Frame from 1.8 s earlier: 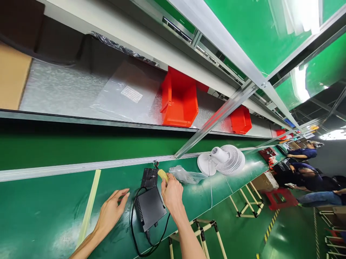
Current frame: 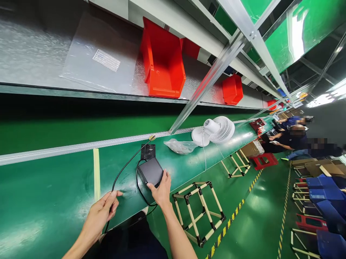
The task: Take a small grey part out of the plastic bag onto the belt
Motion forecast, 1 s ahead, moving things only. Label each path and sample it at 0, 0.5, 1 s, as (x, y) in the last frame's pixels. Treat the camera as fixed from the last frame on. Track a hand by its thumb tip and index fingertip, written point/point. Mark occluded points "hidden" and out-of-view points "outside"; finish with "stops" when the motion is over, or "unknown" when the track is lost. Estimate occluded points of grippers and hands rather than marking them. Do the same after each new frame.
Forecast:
black soldering station box: (151, 173) (154, 170) (178, 166)
left hand: (117, 192)/(120, 195) (127, 196)/(130, 200) (136, 187)/(139, 191)
right hand: (150, 184)/(166, 170) (153, 182)/(168, 164) (178, 175)/(190, 162)

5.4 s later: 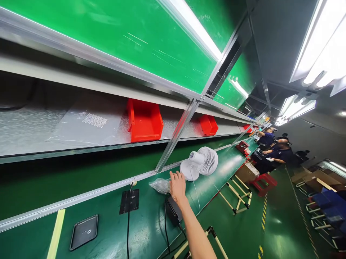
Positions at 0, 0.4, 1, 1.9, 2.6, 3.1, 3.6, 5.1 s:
clear plastic bag of small parts: (161, 186) (161, 187) (167, 186) (165, 183) (171, 185) (168, 188) stops
right hand: (171, 182)/(170, 174) (171, 188)/(172, 190) (169, 196)/(168, 189) (175, 178)/(174, 180) (169, 193)/(171, 189) unknown

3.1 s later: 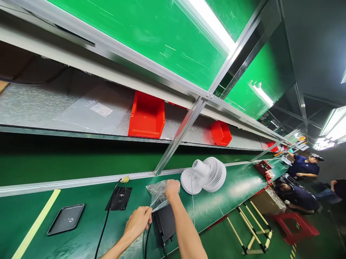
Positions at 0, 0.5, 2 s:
left hand: (155, 206)/(150, 220) (156, 201)/(150, 216) (159, 202)/(160, 199)

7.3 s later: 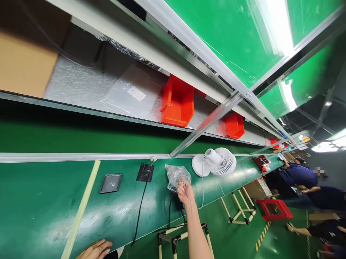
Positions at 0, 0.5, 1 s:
handful of small grey parts: (183, 184) (124, 198) (119, 177)
right hand: (183, 178)/(185, 185) (124, 190)/(127, 197) (125, 167)/(120, 174)

